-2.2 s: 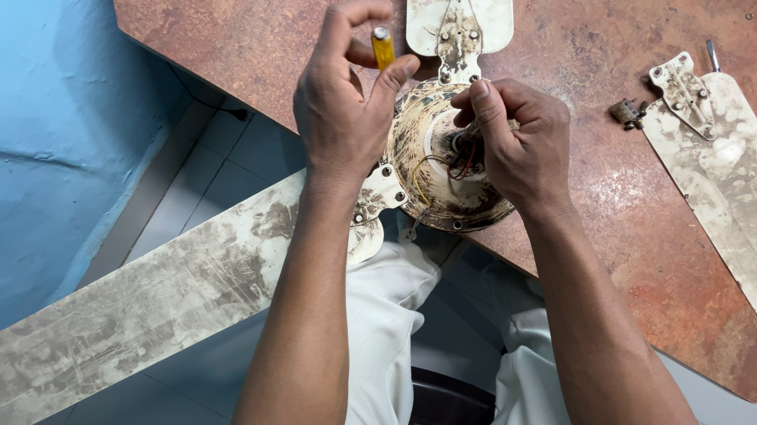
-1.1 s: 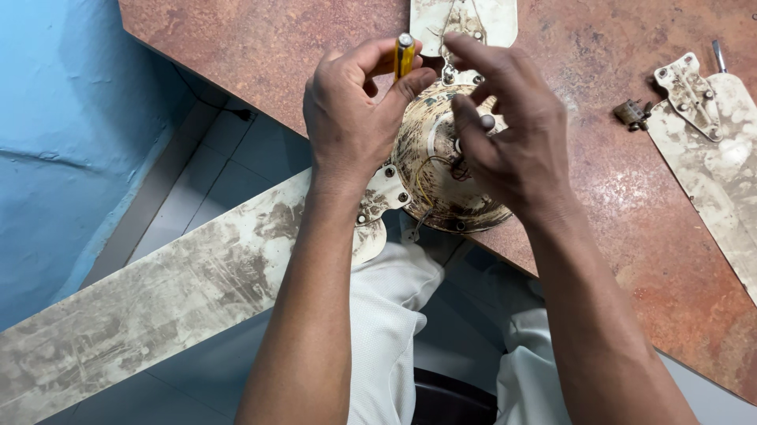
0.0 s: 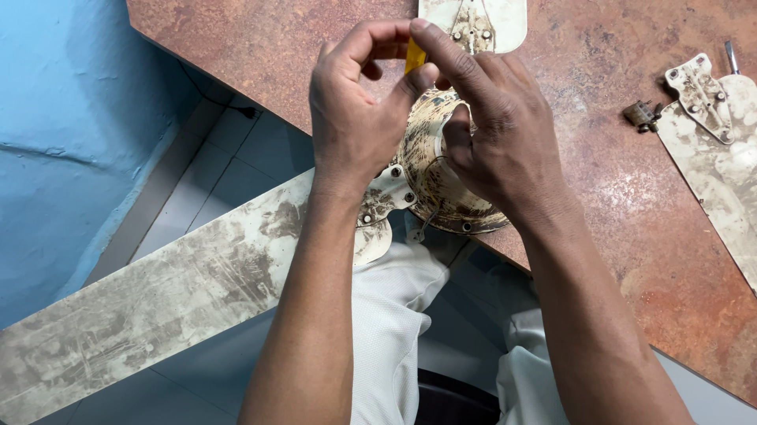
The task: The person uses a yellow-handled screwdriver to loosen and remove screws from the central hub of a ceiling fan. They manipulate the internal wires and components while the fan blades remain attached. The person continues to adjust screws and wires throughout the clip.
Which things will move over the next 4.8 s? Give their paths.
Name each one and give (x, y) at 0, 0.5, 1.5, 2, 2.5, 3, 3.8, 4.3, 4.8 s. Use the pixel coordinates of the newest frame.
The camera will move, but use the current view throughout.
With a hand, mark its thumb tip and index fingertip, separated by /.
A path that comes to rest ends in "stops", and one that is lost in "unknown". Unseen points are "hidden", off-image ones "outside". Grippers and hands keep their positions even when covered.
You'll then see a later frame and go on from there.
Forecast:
left hand: (444, 79)/(415, 40) (440, 74)/(406, 8) (428, 78)/(418, 29) (430, 75)/(417, 41) (437, 72)/(414, 43) (439, 76)/(426, 44) (433, 71)/(420, 24) (423, 84)/(418, 21) (438, 82)/(419, 53)

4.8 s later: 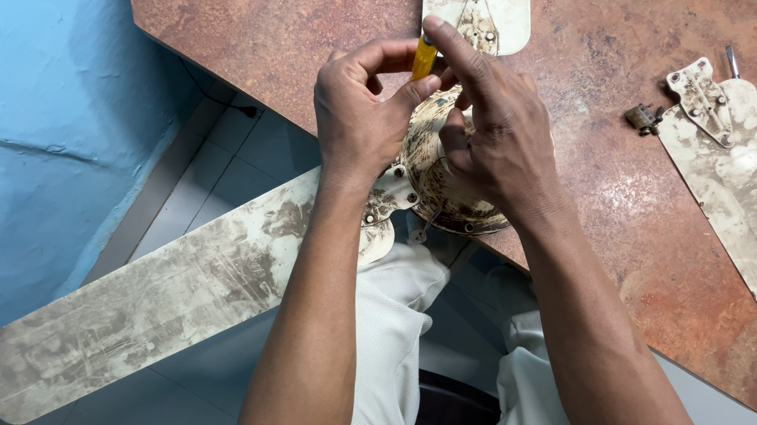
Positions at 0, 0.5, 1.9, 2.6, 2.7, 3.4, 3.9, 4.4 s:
left hand: (443, 83)/(425, 55) (434, 94)/(431, 62) (430, 69)/(429, 19) (433, 81)/(427, 30) (435, 89)/(425, 49) (439, 87)/(411, 68) (436, 77)/(420, 51) (432, 86)/(422, 49)

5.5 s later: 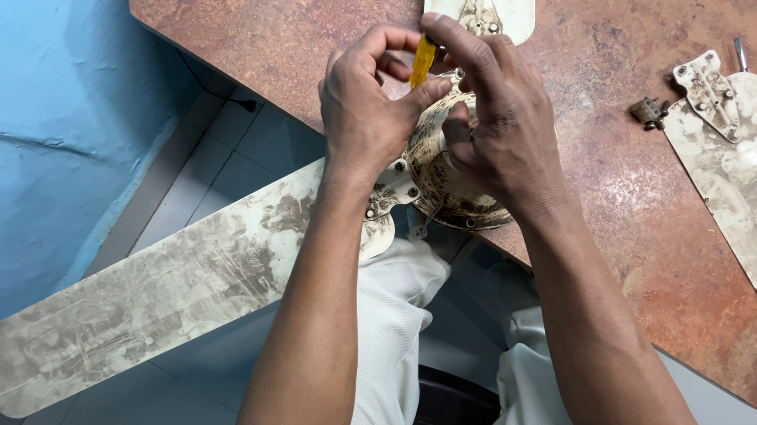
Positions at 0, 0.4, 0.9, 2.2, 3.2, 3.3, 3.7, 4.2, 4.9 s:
yellow-handled screwdriver: (420, 70) (424, 64) (423, 55) (405, 54) (404, 56) (404, 56) (416, 66) (425, 53) (416, 61)
left hand: (451, 90)/(422, 58) (446, 83)/(429, 55) (435, 69)/(432, 33) (435, 75)/(399, 76) (437, 79)/(400, 75) (439, 82)/(399, 77) (447, 91)/(402, 83) (429, 66)/(427, 28) (448, 72)/(408, 52)
right hand: (472, 113)/(441, 34) (470, 114)/(444, 31) (464, 109)/(455, 24) (557, 88)/(611, 44) (542, 89)/(585, 43) (539, 85)/(570, 45) (472, 103)/(445, 20) (493, 108)/(448, 20) (480, 118)/(438, 27)

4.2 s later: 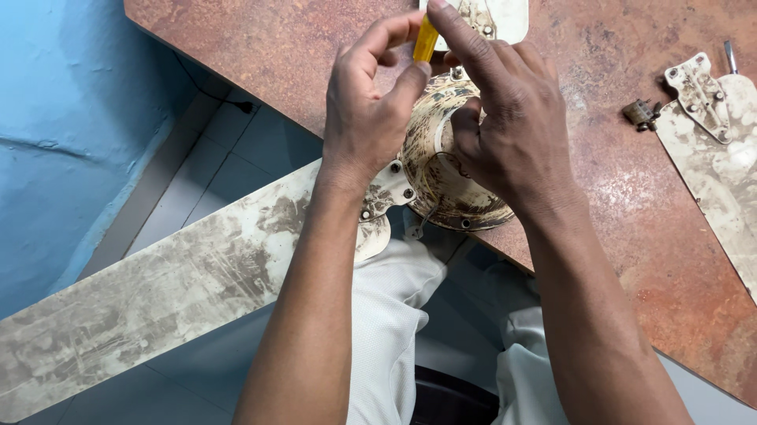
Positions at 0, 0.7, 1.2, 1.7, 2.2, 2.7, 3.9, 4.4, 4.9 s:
left hand: (426, 65)/(424, 26) (446, 70)/(406, 50) (428, 72)/(415, 45) (436, 73)/(417, 54) (438, 71)/(425, 46) (407, 71)/(421, 25) (441, 75)/(422, 53) (430, 68)/(425, 35) (441, 75)/(418, 61)
right hand: (490, 106)/(445, 18) (477, 116)/(435, 25) (477, 114)/(436, 18) (475, 112)/(431, 23) (469, 111)/(431, 25) (475, 113)/(436, 21) stops

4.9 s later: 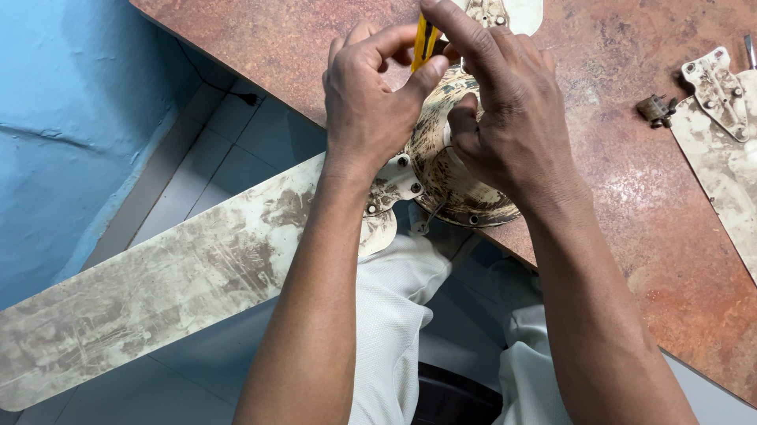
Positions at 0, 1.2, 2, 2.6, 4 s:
yellow-handled screwdriver: (422, 54) (423, 54) (483, 45) (494, 60) (481, 71)
left hand: (449, 71)/(426, 56) (444, 70)/(426, 37) (390, 92)/(394, 69) (397, 102)/(403, 98) (408, 106)/(406, 102)
right hand: (486, 106)/(445, 16) (482, 104)/(443, 14) (500, 39)/(545, 3) (524, 57)/(542, 28) (504, 62)/(509, 55)

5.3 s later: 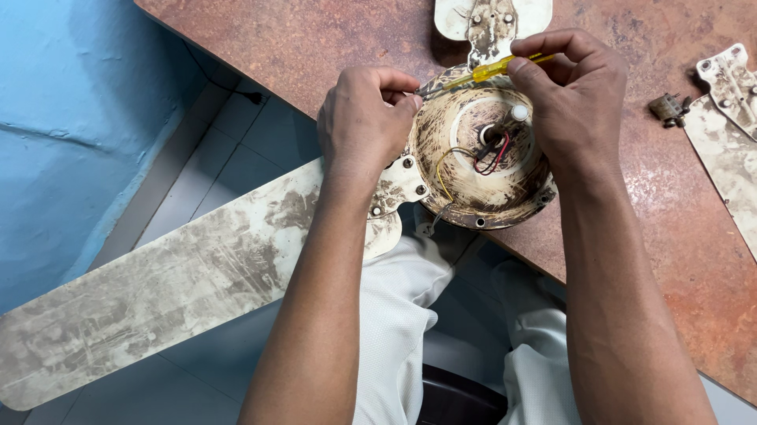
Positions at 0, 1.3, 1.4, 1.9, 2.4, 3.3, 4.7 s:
yellow-handled screwdriver: (490, 71) (588, 83) (614, 99) (596, 136) (743, 111) (705, 160) (578, 25)
small dark screw: (420, 98) (461, 47) (474, 44) (538, 64) hidden hidden hidden
left hand: (414, 105)/(413, 95) (471, 58)/(449, 51) (485, 62)/(470, 51) (543, 82)/(531, 70) (528, 67)/(507, 66) (472, 44)/(467, 67) (464, 101)/(412, 60)
right hand: (515, 64)/(516, 51) (620, 54)/(611, 36) (632, 52)/(612, 37) (555, 91)/(543, 91) (703, 73)/(706, 77) (756, 119)/(720, 100) (577, 12)/outside

